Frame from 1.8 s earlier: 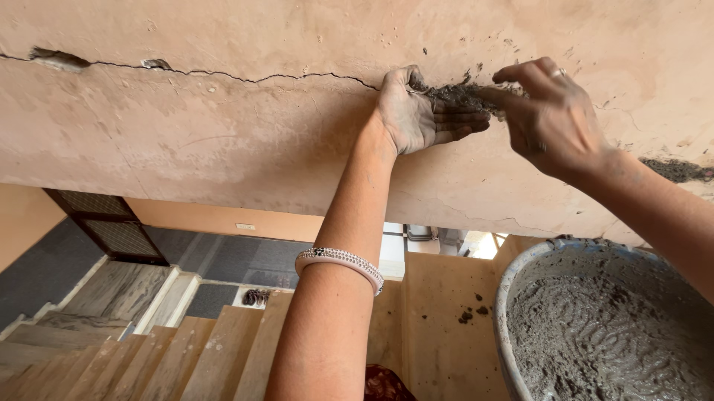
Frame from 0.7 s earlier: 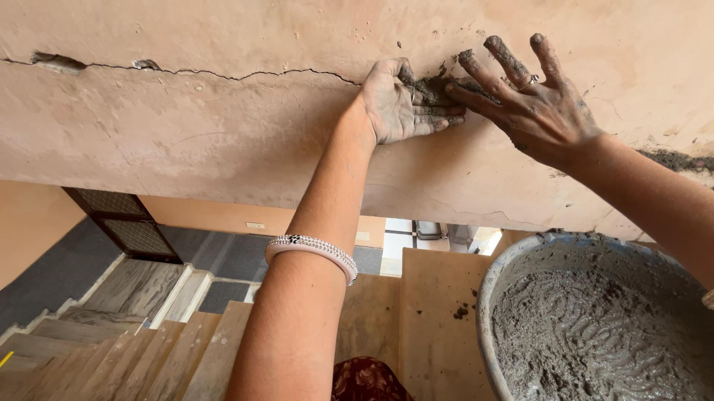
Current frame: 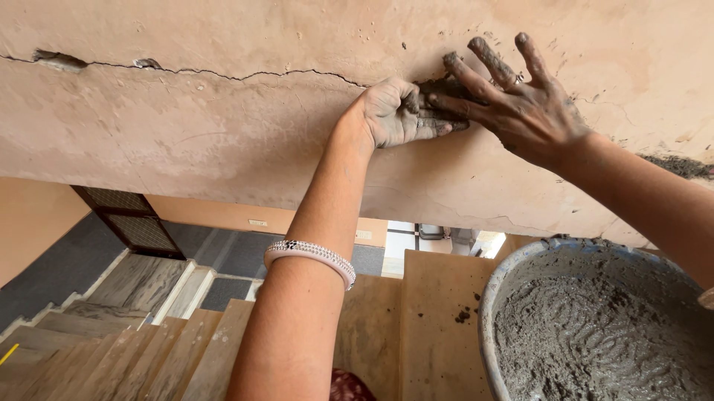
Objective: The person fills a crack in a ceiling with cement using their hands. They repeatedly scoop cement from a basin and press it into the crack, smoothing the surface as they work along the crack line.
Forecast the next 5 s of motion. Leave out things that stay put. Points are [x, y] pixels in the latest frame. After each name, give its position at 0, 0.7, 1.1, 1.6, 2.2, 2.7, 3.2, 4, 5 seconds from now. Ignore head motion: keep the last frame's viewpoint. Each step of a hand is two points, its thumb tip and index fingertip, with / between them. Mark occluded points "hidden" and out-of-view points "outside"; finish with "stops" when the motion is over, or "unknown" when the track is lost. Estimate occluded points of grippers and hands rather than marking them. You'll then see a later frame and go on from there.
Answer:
lump of wet grey cement: [437, 89] [437, 98] [432, 100] [429, 99] [430, 96] [426, 99] [426, 100] [425, 96] [418, 92]
left hand: [419, 99]/[437, 97] [418, 107]/[440, 102] [419, 106]/[440, 102] [415, 110]/[438, 101] [415, 111]/[437, 103] [418, 116]/[442, 97] [418, 126]/[452, 98] [424, 127]/[451, 99] [415, 127]/[437, 109]
right hand: [494, 102]/[434, 96] [494, 110]/[433, 92] [488, 109]/[429, 98] [487, 101]/[424, 98] [487, 102]/[422, 95] [468, 103]/[412, 90] [457, 102]/[405, 85] [482, 101]/[419, 92] [501, 112]/[442, 96]

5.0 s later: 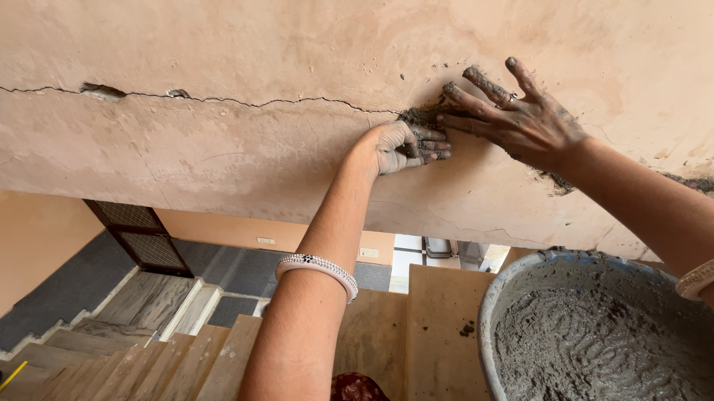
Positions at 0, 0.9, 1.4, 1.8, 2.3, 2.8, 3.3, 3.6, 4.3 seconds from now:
left hand: [418, 148]/[439, 132] [414, 148]/[438, 125] [415, 147]/[436, 125] [415, 150]/[436, 125] [416, 150]/[437, 126] [415, 153]/[439, 130] [419, 153]/[438, 130] [415, 145]/[422, 131] [406, 128]/[417, 131]
right hand: [498, 135]/[443, 121] [477, 125]/[419, 119] [460, 127]/[408, 120] [450, 124]/[403, 114] [453, 120]/[400, 113] [440, 125]/[395, 114] [470, 115]/[410, 92] [479, 134]/[431, 105] [462, 181]/[436, 147]

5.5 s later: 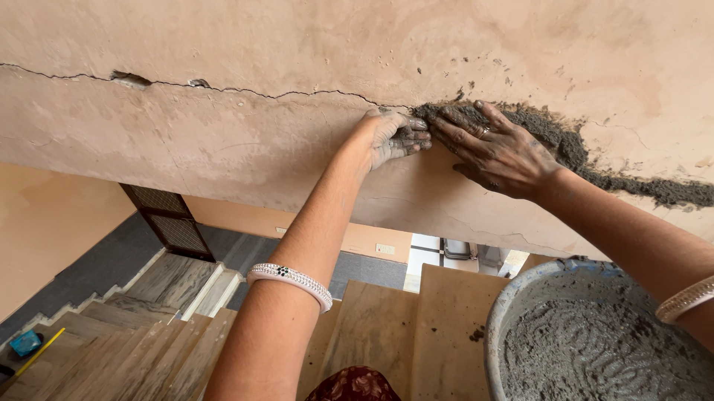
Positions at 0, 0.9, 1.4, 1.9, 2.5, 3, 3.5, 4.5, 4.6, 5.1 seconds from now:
lump of wet grey cement: [433, 113] [425, 114] [425, 112] [433, 117] [461, 125] stops
left hand: [410, 123]/[419, 121] [397, 121]/[408, 120] [393, 116]/[403, 116] [407, 134]/[412, 137] [575, 246]/[566, 239] [587, 336]/[579, 315] [551, 372]/[554, 359] [529, 382]/[532, 367] [527, 384]/[529, 367] [528, 395]/[528, 379]
right hand: [456, 175]/[432, 133] [441, 165]/[418, 121] [440, 159]/[414, 119] [442, 159]/[430, 109] [605, 261]/[583, 204] [636, 367]/[613, 313] outside/[563, 377] [533, 378]/[549, 354] [536, 386]/[547, 359] outside/[584, 390]

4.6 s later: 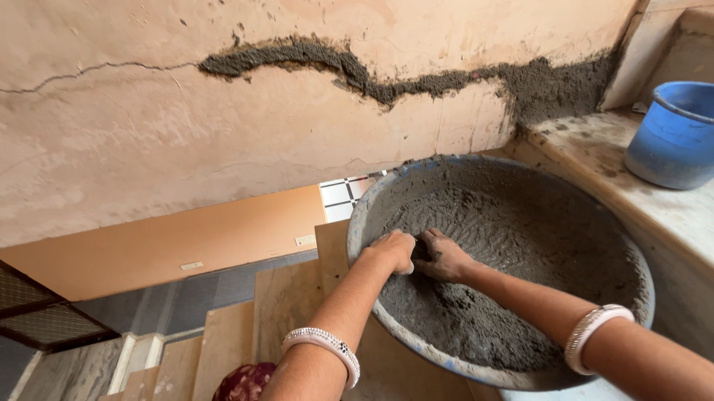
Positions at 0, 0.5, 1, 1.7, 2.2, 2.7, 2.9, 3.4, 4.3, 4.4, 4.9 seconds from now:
lump of wet grey cement: hidden [442, 264] [448, 237] [467, 260] [447, 262] [450, 270] [462, 240] [462, 237] [461, 213] [456, 205] [452, 214]
left hand: [405, 266]/[405, 254] [406, 273]/[404, 262] [407, 267]/[407, 254] [420, 270]/[420, 260] [420, 278]/[422, 266] [424, 278]/[426, 267] [428, 268]/[427, 256] [430, 243]/[426, 234] [429, 209]/[430, 208] [427, 208]/[430, 207] [429, 217]/[424, 209]
right hand: [417, 265]/[420, 242] [453, 278]/[451, 251] [458, 236]/[460, 229] [463, 280]/[471, 256] [443, 277]/[437, 262] [453, 288]/[448, 277] [459, 255]/[454, 248] [458, 248]/[455, 243] [453, 220]/[455, 219] [465, 211]/[465, 212] [455, 228]/[453, 225]

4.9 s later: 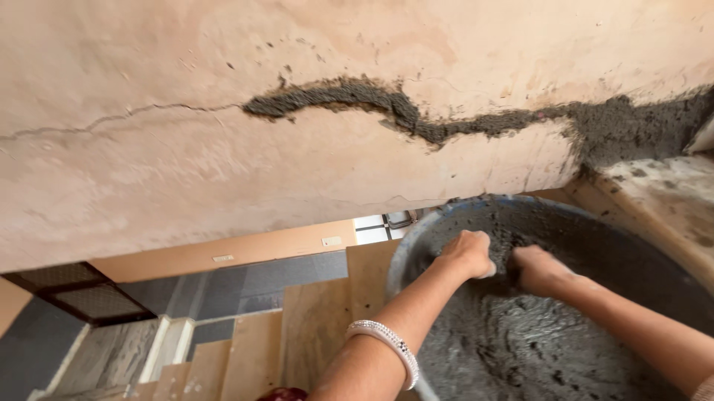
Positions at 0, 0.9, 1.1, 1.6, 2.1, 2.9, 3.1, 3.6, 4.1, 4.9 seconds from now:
lump of wet grey cement: [511, 265] [517, 232] [496, 183] [280, 90] [233, 94] [258, 105] [253, 106] [255, 108] [242, 114] [255, 111]
left hand: [487, 271]/[481, 259] [497, 268]/[479, 256] [492, 244]/[483, 245] [299, 133]/[301, 134] [251, 109]/[259, 117] [263, 115]/[281, 107] [264, 116]/[280, 105] [258, 123]/[278, 108] [249, 132]/[269, 105] [243, 118]/[270, 110]
right hand: [514, 282]/[511, 277] [507, 250]/[507, 247] [485, 201]/[478, 189] [283, 110]/[269, 93] [241, 102]/[222, 94] [265, 107]/[258, 94] [263, 110]/[257, 97] [300, 109]/[237, 113] [267, 112]/[206, 111] [324, 104]/[263, 102]

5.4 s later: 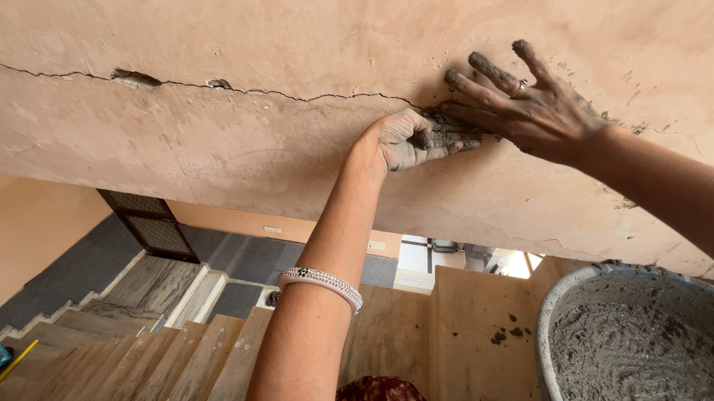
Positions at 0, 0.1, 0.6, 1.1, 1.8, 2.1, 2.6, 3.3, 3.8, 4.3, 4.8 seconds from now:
left hand: [432, 130]/[456, 123] [429, 133]/[457, 122] [437, 136]/[458, 123] [436, 146]/[468, 118] [438, 143]/[465, 122] [440, 143]/[466, 122] [437, 144]/[463, 118] [450, 116]/[458, 116] [455, 125]/[460, 117] [454, 119]/[458, 117] [448, 132]/[451, 119]
right hand: [502, 123]/[447, 112] [497, 125]/[442, 111] [515, 127]/[452, 129] [474, 128]/[428, 128] [488, 125]/[434, 117] [468, 127]/[420, 108] [482, 129]/[421, 111] [473, 125]/[470, 115] [475, 124]/[473, 111] [475, 123]/[468, 114] [501, 147]/[459, 117]

